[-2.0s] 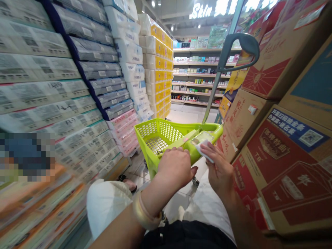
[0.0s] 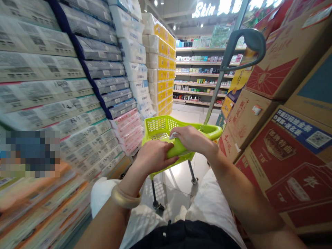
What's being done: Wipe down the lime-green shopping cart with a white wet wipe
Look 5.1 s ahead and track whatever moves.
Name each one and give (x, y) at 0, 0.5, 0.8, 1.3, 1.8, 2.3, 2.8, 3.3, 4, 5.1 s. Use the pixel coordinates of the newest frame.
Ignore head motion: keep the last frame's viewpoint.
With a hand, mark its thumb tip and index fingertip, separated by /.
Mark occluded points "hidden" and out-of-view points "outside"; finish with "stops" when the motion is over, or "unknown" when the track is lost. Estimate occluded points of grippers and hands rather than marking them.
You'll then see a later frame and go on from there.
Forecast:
white wet wipe: (182, 137) (183, 136) (198, 132) (187, 145) (198, 145) (200, 142) (186, 139) (177, 140) (192, 135) (194, 140)
left hand: (178, 158)/(169, 154) (177, 158)/(169, 154) (177, 159)/(169, 153) (176, 159)/(169, 154) (175, 159)/(168, 154) (176, 159)/(168, 154) (177, 159)/(169, 154) (177, 159)/(169, 155) (173, 161)/(163, 158) (188, 156)/(180, 142)

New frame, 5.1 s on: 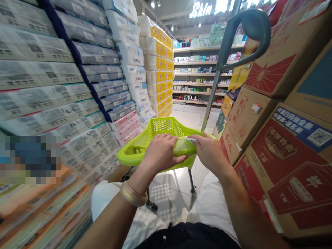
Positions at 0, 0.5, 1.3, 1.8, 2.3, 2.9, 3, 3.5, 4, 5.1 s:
lime-green shopping cart: (169, 142) (168, 142) (169, 142) (169, 142) (169, 143) (168, 143) (168, 143) (163, 140) (162, 140) (172, 142)
white wet wipe: (192, 140) (196, 144) (195, 147) (196, 148) (207, 146) (201, 149) (197, 150) (190, 150) (186, 152) (182, 152)
left hand: (186, 157)/(178, 143) (182, 158)/(175, 144) (178, 159)/(174, 141) (176, 160)/(174, 141) (175, 158)/(172, 141) (172, 153)/(170, 140) (168, 151)/(168, 138) (184, 160)/(181, 151) (185, 164)/(174, 161) (179, 154)/(175, 149)
right hand: (195, 141)/(186, 140) (201, 149)/(191, 143) (203, 152)/(193, 147) (204, 151)/(194, 149) (209, 150)/(201, 145) (206, 151)/(198, 148) (202, 154)/(193, 151) (196, 154)/(188, 151) (191, 155)/(184, 152) (181, 157)/(175, 147)

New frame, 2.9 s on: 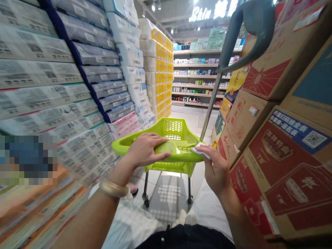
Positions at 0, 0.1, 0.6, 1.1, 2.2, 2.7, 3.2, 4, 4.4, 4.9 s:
lime-green shopping cart: (167, 144) (167, 144) (162, 141) (160, 141) (171, 143) stops
white wet wipe: (199, 150) (195, 151) (188, 151) (185, 153) (180, 153) (176, 150) (176, 150) (175, 150) (178, 150) (173, 155)
left hand: (170, 154)/(169, 142) (167, 152)/(167, 140) (183, 161)/(179, 152) (183, 165)/(172, 163) (178, 155)/(174, 150) (170, 156)/(166, 158) (168, 153)/(165, 157) (168, 151)/(165, 151) (168, 157)/(162, 157) (165, 159)/(159, 160)
right hand: (204, 152)/(197, 149) (200, 155)/(192, 152) (194, 155)/(187, 152) (190, 157)/(183, 154) (179, 158)/(174, 149) (178, 163)/(181, 147) (173, 161)/(168, 166) (182, 156)/(171, 148) (182, 158)/(172, 149) (181, 161)/(172, 152)

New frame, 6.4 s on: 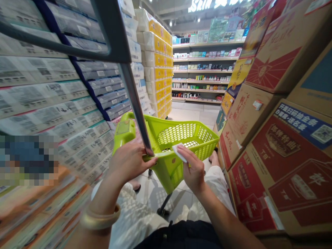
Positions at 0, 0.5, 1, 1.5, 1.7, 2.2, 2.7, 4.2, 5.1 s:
lime-green shopping cart: (170, 145) (169, 147) (169, 146) (166, 146) (165, 146) (164, 147) (162, 147) (161, 147) (160, 147)
white wet wipe: (179, 151) (161, 154) (175, 154) (182, 150) (175, 151) (181, 150) (180, 151) (177, 152) (181, 151)
left hand: (156, 158)/(151, 158) (154, 157)/(149, 158) (175, 159)/(180, 150) (173, 156)/(167, 159) (171, 155)/(166, 159) (169, 154)/(164, 159) (167, 155)/(162, 159) (162, 155)/(157, 158) (173, 159)/(170, 154)
right hand: (185, 159)/(175, 151) (171, 160)/(160, 153) (180, 158)/(170, 151) (187, 156)/(177, 148) (183, 157)/(173, 150) (185, 157)/(175, 150) (185, 158)/(175, 150) (183, 159)/(173, 151) (187, 157)/(178, 150)

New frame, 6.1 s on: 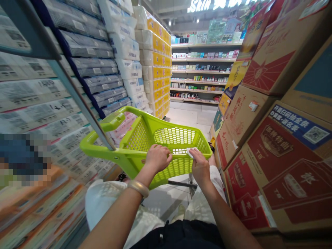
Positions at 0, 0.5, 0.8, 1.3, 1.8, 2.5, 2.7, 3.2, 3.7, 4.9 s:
lime-green shopping cart: (154, 147) (154, 146) (154, 145) (153, 146) (152, 146) (152, 147) (152, 146) (152, 145) (152, 142) (157, 135)
white wet wipe: (190, 152) (191, 154) (203, 152) (202, 153) (203, 155) (183, 155) (196, 155) (196, 152) (197, 149) (176, 145)
left hand: (172, 154)/(169, 157) (177, 157)/(172, 157) (180, 160)/(177, 156) (179, 160)/(176, 157) (180, 158)/(176, 158) (178, 160)/(175, 158) (179, 159)/(175, 159) (178, 159)/(175, 158) (177, 154)/(174, 154) (174, 144)/(171, 148)
right hand: (194, 159)/(185, 151) (195, 160)/(187, 153) (204, 159)/(196, 151) (204, 160)/(197, 151) (205, 161)/(198, 152) (188, 162)/(179, 154) (199, 160)/(191, 153) (198, 159)/(191, 150) (198, 155)/(191, 146) (183, 149)/(175, 142)

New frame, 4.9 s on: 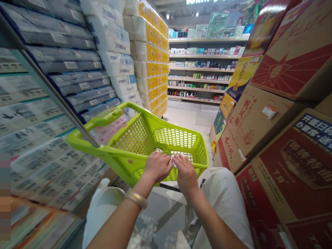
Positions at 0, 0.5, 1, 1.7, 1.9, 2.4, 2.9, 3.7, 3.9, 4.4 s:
lime-green shopping cart: (150, 147) (150, 147) (151, 145) (158, 139) (159, 138) stops
white wet wipe: (175, 160) (183, 160) (199, 163) (187, 162) (182, 165) (185, 165) (190, 160) (190, 162) (186, 164) (179, 172)
left hand: (172, 160)/(168, 164) (171, 157)/(167, 164) (171, 156)/(166, 163) (182, 170)/(183, 155) (181, 172)/(181, 157) (177, 174)/(175, 162) (178, 176)/(174, 165) (178, 177)/(172, 169) stops
right hand: (182, 167)/(173, 157) (188, 166)/(179, 157) (205, 170)/(196, 161) (192, 170)/(183, 161) (189, 172)/(179, 163) (191, 172)/(181, 165) (194, 170)/(184, 163) (196, 171)/(185, 165) (195, 171)/(184, 165) (189, 177)/(178, 172)

